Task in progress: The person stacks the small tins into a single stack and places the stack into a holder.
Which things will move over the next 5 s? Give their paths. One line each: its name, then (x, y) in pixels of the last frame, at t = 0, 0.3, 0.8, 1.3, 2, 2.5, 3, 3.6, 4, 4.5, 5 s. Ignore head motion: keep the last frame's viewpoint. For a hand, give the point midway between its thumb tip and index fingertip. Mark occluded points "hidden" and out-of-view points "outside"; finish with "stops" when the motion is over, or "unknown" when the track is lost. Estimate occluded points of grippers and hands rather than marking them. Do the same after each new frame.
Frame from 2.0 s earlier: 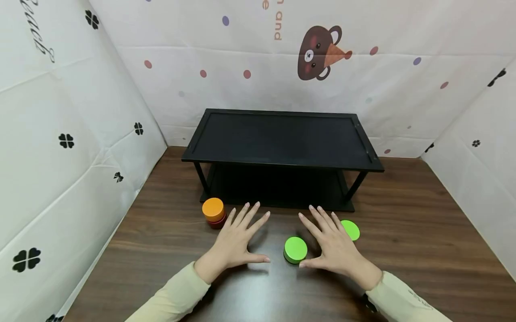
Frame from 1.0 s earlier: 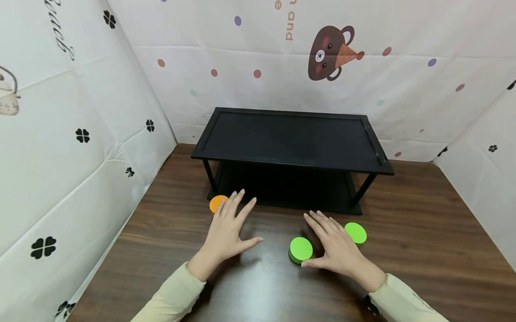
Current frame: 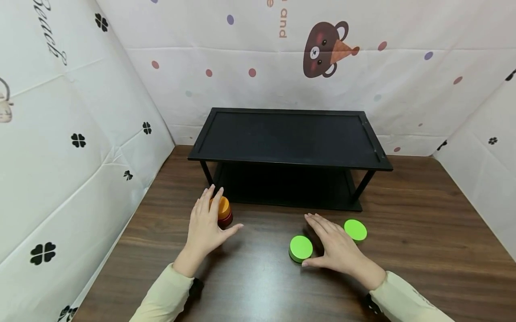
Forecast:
left hand: (233, 209) (226, 207) (219, 207) (217, 209) (221, 214) (221, 213) (220, 215) (222, 216) (222, 216) stops
right hand: (306, 242) (306, 243) (306, 244) (305, 245) (304, 247) stops

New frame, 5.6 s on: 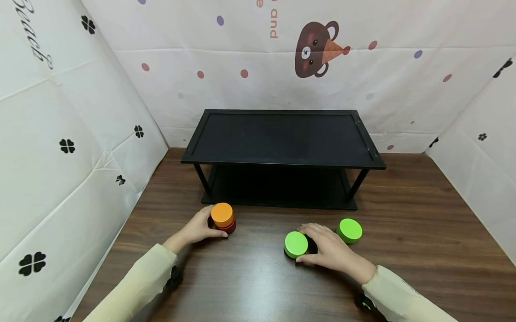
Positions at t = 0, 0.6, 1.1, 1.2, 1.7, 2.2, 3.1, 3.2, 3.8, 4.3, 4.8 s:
red tin with orange lid: (223, 218) (231, 223) (237, 225) (238, 226) (245, 229) (251, 228) (251, 229) (251, 229) (253, 231) stops
green round tin: (296, 245) (296, 237) (294, 231) (292, 230) (289, 227) (282, 223) (265, 217) (263, 216) (257, 217) stops
left hand: (227, 222) (233, 226) (240, 230) (241, 230) (246, 234) (253, 233) (256, 234) stops
right hand: (299, 248) (298, 241) (296, 234) (295, 234) (291, 230) (283, 227) unknown

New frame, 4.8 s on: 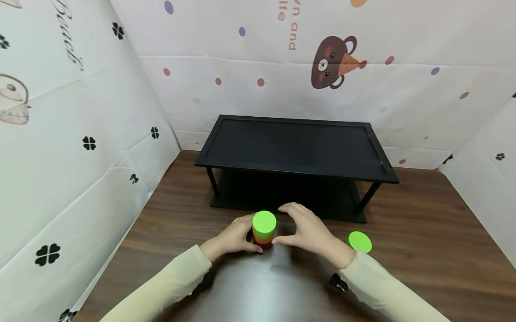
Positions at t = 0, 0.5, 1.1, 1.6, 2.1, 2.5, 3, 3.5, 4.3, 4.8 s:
green round tin: (360, 242) (360, 242) (360, 242) (360, 242) (360, 242) (360, 242) (359, 245) (359, 244) (352, 243) (345, 240)
right hand: (278, 227) (316, 234) (345, 236) (357, 240) (357, 242) (358, 243) (361, 245) (361, 247) (354, 244) (346, 242)

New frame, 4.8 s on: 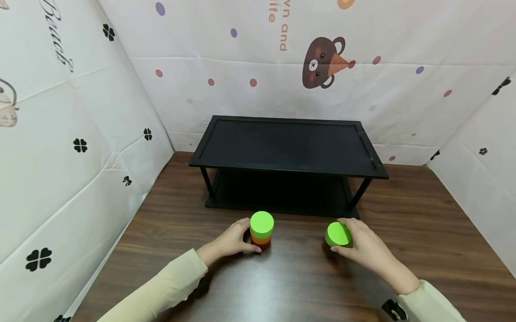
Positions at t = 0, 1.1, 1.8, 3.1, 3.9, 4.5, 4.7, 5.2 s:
green round tin: (338, 235) (319, 229) (303, 223) (272, 220) stops
right hand: (338, 237) (319, 233) (304, 226) (272, 221) (270, 221) (280, 222) (281, 225) (282, 235)

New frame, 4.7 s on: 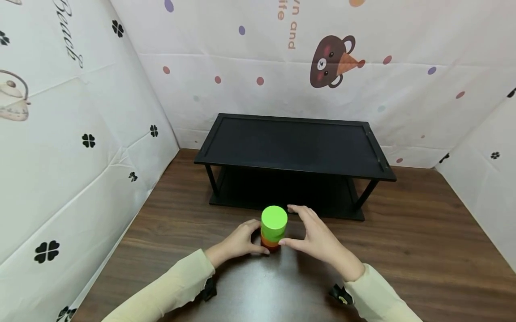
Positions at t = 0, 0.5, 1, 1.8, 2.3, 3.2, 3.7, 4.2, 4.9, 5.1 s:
red tin with orange lid: (270, 243) (271, 243) (271, 244) (272, 244) (272, 244) (277, 244) (278, 244) (280, 245) (283, 251) (283, 254)
green round tin: (272, 234) (272, 234) (272, 234) (273, 233) (274, 232) (282, 233) (284, 232) (285, 234) (286, 242) (286, 246)
green round tin: (274, 220) (274, 220) (274, 220) (274, 220) (275, 219) (282, 220) (282, 219) (285, 220) (287, 224) (288, 228)
left hand: (271, 241) (270, 242) (270, 243) (270, 243) (271, 243) (278, 242) (280, 242) (280, 244) (283, 250) (284, 254)
right hand: (285, 225) (286, 235) (282, 238) (275, 241) (276, 243) (282, 244) (283, 244) (284, 246) (287, 252) (287, 256)

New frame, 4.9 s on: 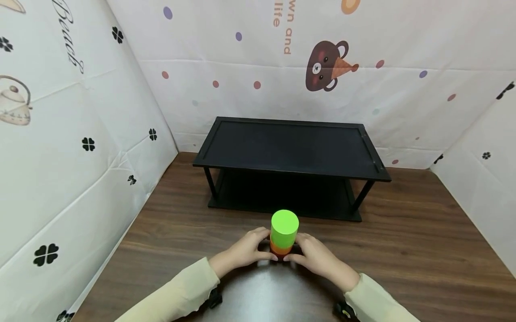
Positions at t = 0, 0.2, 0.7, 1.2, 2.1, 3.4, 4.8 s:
red tin with orange lid: (281, 251) (281, 255) (282, 257) (283, 257) (285, 255) (288, 245) (296, 215)
green round tin: (282, 241) (283, 244) (285, 245) (286, 244) (288, 241) (291, 230) (300, 198)
green round tin: (285, 224) (285, 229) (287, 228) (288, 227) (291, 222) (295, 209) (305, 176)
left hand: (281, 250) (282, 254) (283, 256) (283, 256) (284, 256) (288, 245) (293, 219)
right hand: (284, 252) (285, 256) (287, 259) (287, 258) (288, 258) (292, 249) (300, 221)

